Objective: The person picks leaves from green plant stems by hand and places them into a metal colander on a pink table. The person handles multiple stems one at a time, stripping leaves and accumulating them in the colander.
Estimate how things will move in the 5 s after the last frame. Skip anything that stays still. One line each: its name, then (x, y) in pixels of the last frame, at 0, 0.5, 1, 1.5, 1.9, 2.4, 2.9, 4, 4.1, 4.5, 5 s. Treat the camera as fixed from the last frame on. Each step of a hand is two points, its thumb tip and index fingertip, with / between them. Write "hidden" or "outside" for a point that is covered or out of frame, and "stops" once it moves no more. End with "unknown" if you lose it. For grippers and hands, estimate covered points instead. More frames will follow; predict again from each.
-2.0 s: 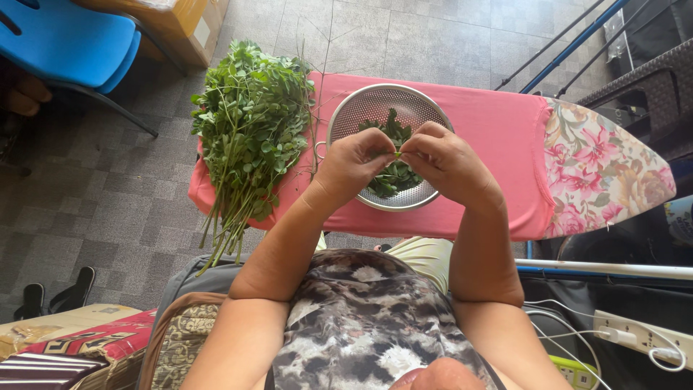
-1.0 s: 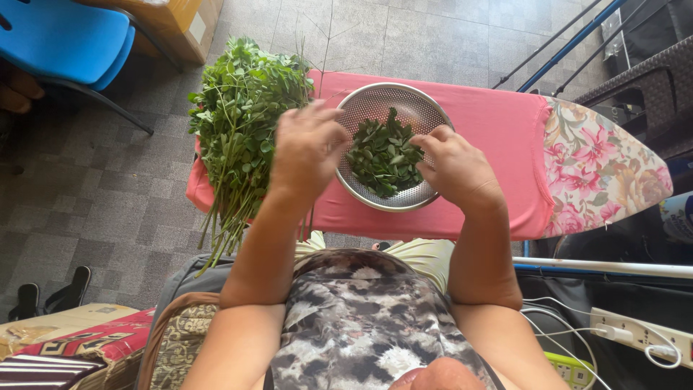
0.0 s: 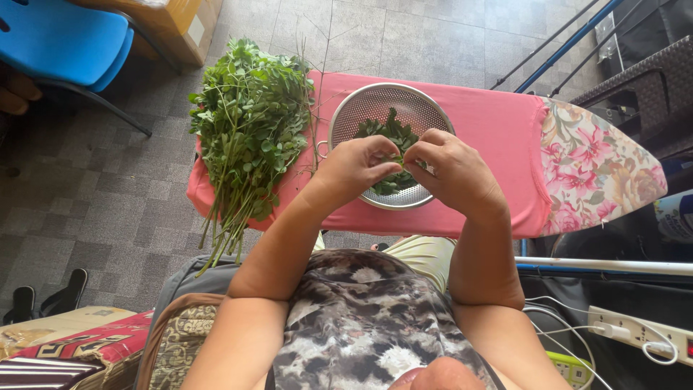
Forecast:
small green leaf sprig: hidden hidden hidden hidden hidden (385, 147) (398, 130) (427, 122) (430, 122) (409, 133) hidden
left hand: (400, 169)/(397, 157) (393, 154)/(396, 149) (385, 167)/(392, 135) (342, 143)/(338, 140) (307, 148)/(309, 145) (372, 150)/(366, 131) (390, 138)/(386, 132) (399, 148)/(399, 144) (400, 166)/(395, 151) (403, 142)/(399, 140) (311, 143)/(305, 139)
right hand: (407, 168)/(409, 161) (402, 162)/(405, 154) (410, 165)/(413, 157) (411, 164)/(404, 141) (378, 171)/(368, 160) (390, 145)/(391, 141) (415, 115)/(413, 116) (436, 121)/(436, 120) (440, 122)/(440, 119) (421, 130)/(418, 128) (405, 126)/(401, 121)

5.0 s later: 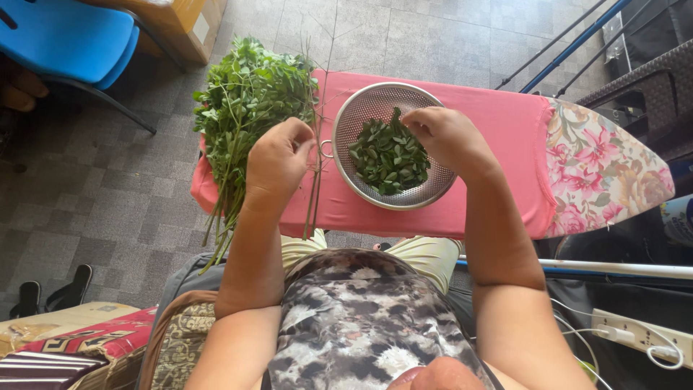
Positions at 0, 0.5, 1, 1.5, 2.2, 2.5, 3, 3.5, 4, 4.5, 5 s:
small green leaf sprig: hidden hidden hidden hidden hidden hidden (394, 150) (397, 152) (403, 154) (408, 148) (403, 135)
left hand: (313, 141)/(307, 138) (323, 138)/(321, 128) (334, 136)/(333, 127) (337, 139)/(336, 131) (337, 141)/(336, 133) (339, 141)/(338, 135) (373, 145)/(372, 130) (391, 150)/(389, 144) (395, 152)/(390, 139) (318, 129)/(307, 132) (407, 158)/(398, 133)
right hand: (408, 125)/(404, 120) (396, 170)/(385, 164) (435, 126)/(410, 115) (419, 142)/(412, 127) (426, 141)/(415, 141) (398, 150)/(392, 147) (402, 149)/(400, 142) (404, 150)/(405, 144) (409, 150)/(411, 144) (414, 141)/(414, 139) (411, 135)/(413, 128)

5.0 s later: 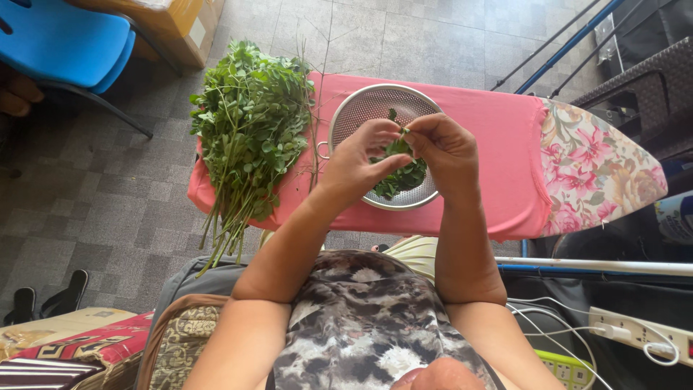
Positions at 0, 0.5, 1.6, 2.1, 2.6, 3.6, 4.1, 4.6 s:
small green leaf sprig: (402, 135) (419, 129) hidden hidden hidden hidden hidden hidden
left hand: (406, 158)/(397, 133) (391, 144)/(389, 138) (320, 129)/(317, 125) (337, 132)/(336, 120) (388, 143)/(385, 138) (373, 142)/(370, 139) (352, 138)/(355, 123) (397, 153)/(394, 146)
right hand: (409, 135)/(411, 128) (428, 126)/(434, 121) (417, 147)/(407, 130) (412, 148)/(413, 139) (392, 149)/(396, 139) (402, 150)/(405, 144) (393, 160)/(394, 156) (401, 149)/(405, 142)

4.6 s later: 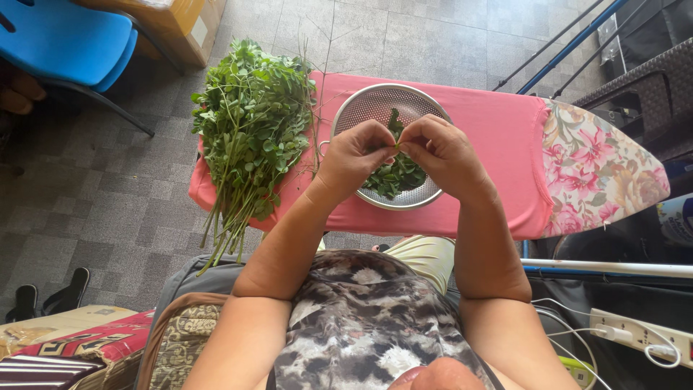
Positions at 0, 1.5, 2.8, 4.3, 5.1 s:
left hand: (397, 151)/(394, 144) (332, 145)/(323, 131) (338, 190)/(344, 183) (339, 173)/(344, 151) (356, 153)/(362, 138)
right hand: (402, 146)/(405, 140) (412, 145)/(401, 132) (405, 126)/(398, 116) (390, 135)/(385, 135) (399, 146)/(396, 144)

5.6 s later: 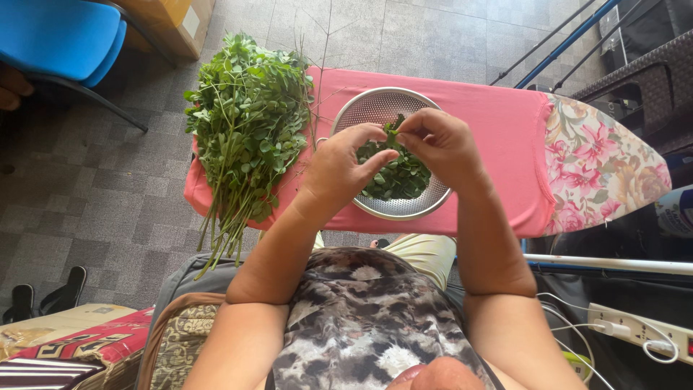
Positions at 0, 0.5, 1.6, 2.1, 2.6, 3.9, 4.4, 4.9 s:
small green leaf sprig: (392, 133) (388, 132) (404, 155) (396, 152) hidden hidden hidden hidden
left hand: (393, 153)/(383, 135) (381, 136)/(382, 132) (382, 134)/(379, 131) (388, 149)/(385, 143) (314, 141)/(300, 135) (380, 148)/(378, 144) (361, 158)/(371, 147) (342, 155)/(341, 143)
right hand: (399, 138)/(401, 133) (393, 145)/(397, 130) (407, 159)/(410, 159) (402, 160)/(406, 153) (405, 172)/(401, 153) (402, 156)/(402, 139) (391, 93)/(395, 89) (387, 152)/(375, 131)

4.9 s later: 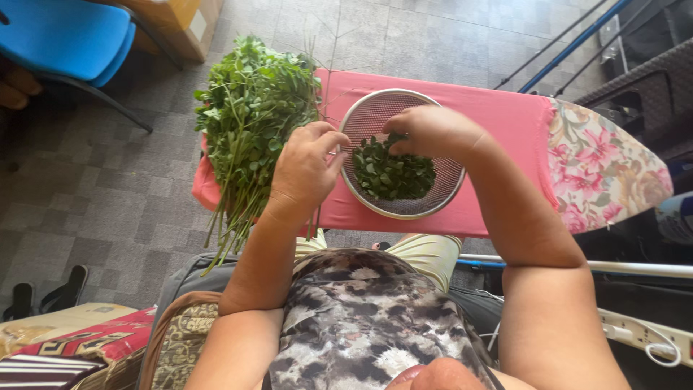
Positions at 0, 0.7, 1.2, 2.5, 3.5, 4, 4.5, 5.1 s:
left hand: (346, 156)/(345, 143) (336, 146)/(333, 139) (345, 145)/(343, 134) (375, 141)/(371, 137) (377, 146)/(373, 143) (358, 152)/(362, 149) (347, 149)/(349, 142) (330, 139)/(334, 133)
right hand: (391, 153)/(379, 132) (432, 117)/(411, 101) (389, 161)/(379, 138) (402, 146)/(396, 119) (395, 147)/(393, 141) (350, 103)/(339, 91) (406, 150)/(388, 137) (401, 153)/(389, 145)

